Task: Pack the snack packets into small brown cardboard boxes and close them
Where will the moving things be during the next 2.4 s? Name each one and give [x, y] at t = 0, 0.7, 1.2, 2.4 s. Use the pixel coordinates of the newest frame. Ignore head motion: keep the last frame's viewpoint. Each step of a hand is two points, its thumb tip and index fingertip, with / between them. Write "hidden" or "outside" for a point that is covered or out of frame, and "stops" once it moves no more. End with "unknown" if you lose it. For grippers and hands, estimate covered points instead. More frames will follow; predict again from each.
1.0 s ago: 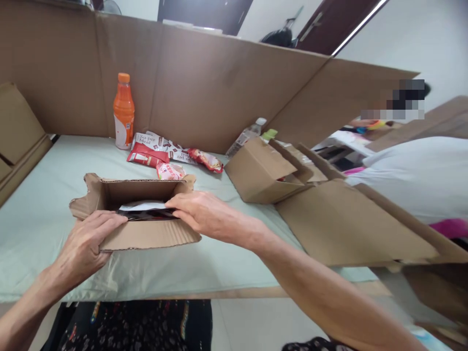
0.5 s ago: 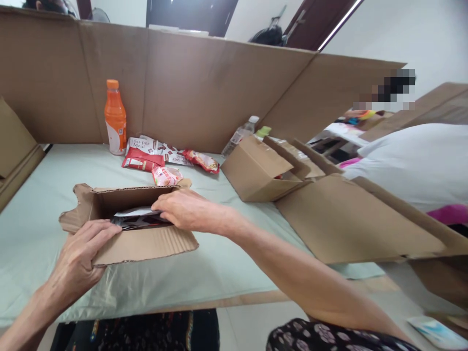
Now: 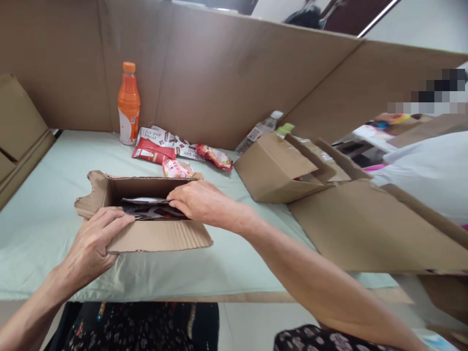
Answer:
left hand: [108, 239]/[133, 222] [107, 248]/[134, 223] [106, 239]/[131, 219] [110, 238]/[135, 219]

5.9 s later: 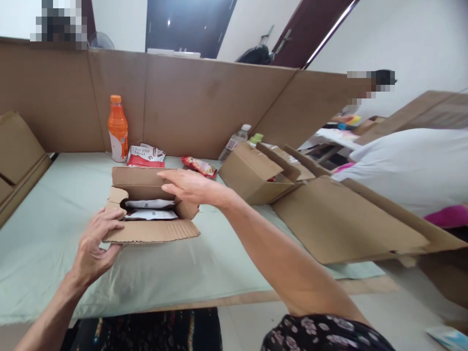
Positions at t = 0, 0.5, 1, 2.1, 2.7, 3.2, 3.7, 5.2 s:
brown cardboard box with shiny tape: [152, 208] [153, 205] [151, 207] [195, 218] [317, 218] [305, 219] stops
small brown cardboard box: [5, 190] hidden hidden hidden hidden hidden hidden [67, 206]
red snack packet: [200, 167] [200, 167] [200, 167] [200, 167] [200, 167] [200, 167] [200, 167] [167, 166]
left hand: [117, 236]/[124, 228] [119, 227]/[118, 216] [119, 203]/[107, 181] unknown
right hand: [164, 186]/[155, 177] [159, 190]/[149, 192] [179, 190]/[168, 178] [217, 245]/[216, 218] [329, 232]/[345, 222] [307, 245]/[325, 230] [209, 185]/[214, 170] [173, 172]/[177, 169]

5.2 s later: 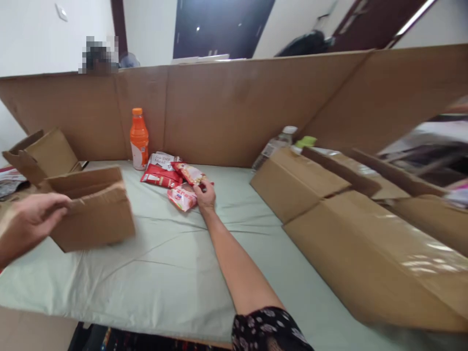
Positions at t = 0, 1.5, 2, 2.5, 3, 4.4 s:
small brown cardboard box: [89, 210] [173, 226] [171, 229] [167, 247] [171, 244] [176, 227]
red snack packet: [189, 174] [197, 174] [209, 146] [173, 222] [170, 229] [172, 239]
left hand: [60, 205]/[68, 203] [128, 236]/[138, 233] [129, 239]/[138, 237] [128, 241]/[138, 241] [130, 244]/[143, 231] [134, 238]/[142, 240]
right hand: [196, 180]/[200, 177] [213, 176]/[214, 177] [252, 168]/[250, 172] [232, 215]/[232, 222] [217, 230]/[218, 235] [215, 219]/[205, 212]

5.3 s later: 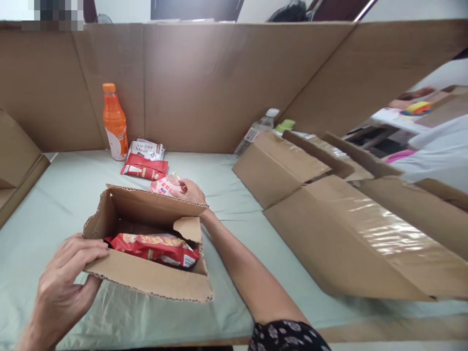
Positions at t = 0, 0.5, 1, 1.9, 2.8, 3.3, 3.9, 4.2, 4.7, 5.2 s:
small brown cardboard box: [150, 242] [147, 242] [149, 240] [146, 243] [150, 238] [151, 236] [151, 235] [152, 233] [153, 231] [154, 229]
pink and white snack packet: [168, 186] [180, 192] [180, 190] hidden [146, 236] stops
left hand: [89, 261]/[109, 258] [92, 264]/[109, 259] [93, 262]/[110, 257] [94, 262]/[112, 259] [98, 254]/[114, 250] [101, 263]/[114, 257] [104, 240]/[87, 219] [110, 244]/[96, 221] [106, 239]/[91, 214] [107, 234]/[99, 212]
right hand: [173, 191]/[174, 183] [186, 219]/[183, 202] [193, 205]/[190, 194] unknown

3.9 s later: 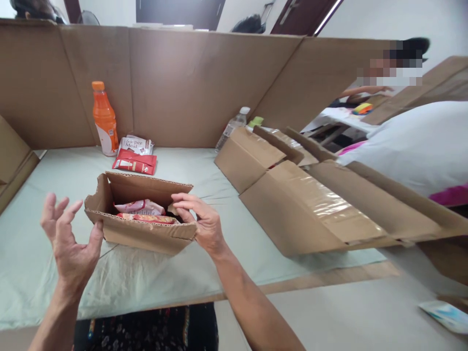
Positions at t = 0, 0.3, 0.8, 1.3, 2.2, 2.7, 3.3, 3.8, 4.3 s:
small brown cardboard box: [143, 213] [143, 212] [144, 211] [145, 211] [144, 221] [143, 221] [135, 229] [139, 237] [144, 235]
left hand: [102, 220]/[87, 201] [107, 224]/[94, 204] [103, 221]/[89, 200] [104, 217]/[96, 198] [103, 216]/[99, 198] [104, 215]/[102, 201] [95, 231]/[92, 215] [101, 239]/[93, 215] [114, 228]/[102, 209]
right hand: [178, 209]/[171, 210] [175, 207]/[167, 205] [176, 202]/[171, 196] [183, 202]/[182, 189] [191, 208]/[190, 189] [186, 227]/[178, 207] [175, 226]/[165, 212] [180, 229]/[170, 215] [191, 242]/[177, 218]

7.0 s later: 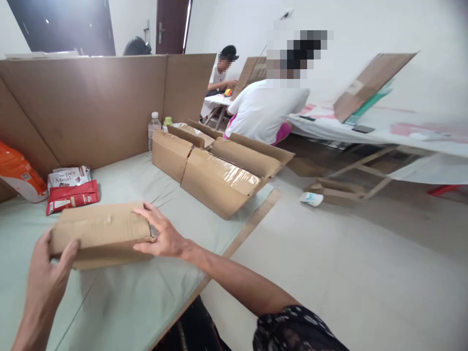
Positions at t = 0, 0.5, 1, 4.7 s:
small brown cardboard box: [102, 236] [153, 165] [158, 166] [158, 166]
left hand: [85, 226]/[71, 214] [140, 152]/[122, 148] [162, 189]/[157, 183] [63, 321]/[34, 268]
right hand: [133, 251]/[132, 211] [162, 183]/[177, 162] [166, 198]/[166, 194] [134, 242]/[134, 245]

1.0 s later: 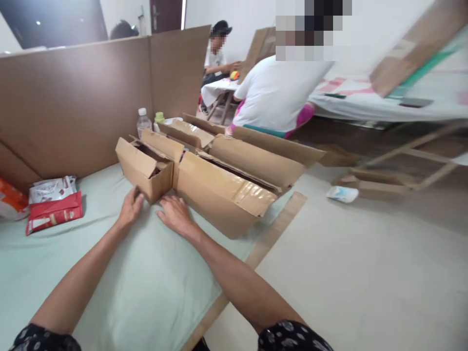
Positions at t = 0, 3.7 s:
left hand: [150, 202]/[146, 193] outside
right hand: [157, 210]/[158, 205] [111, 275]/[115, 276]

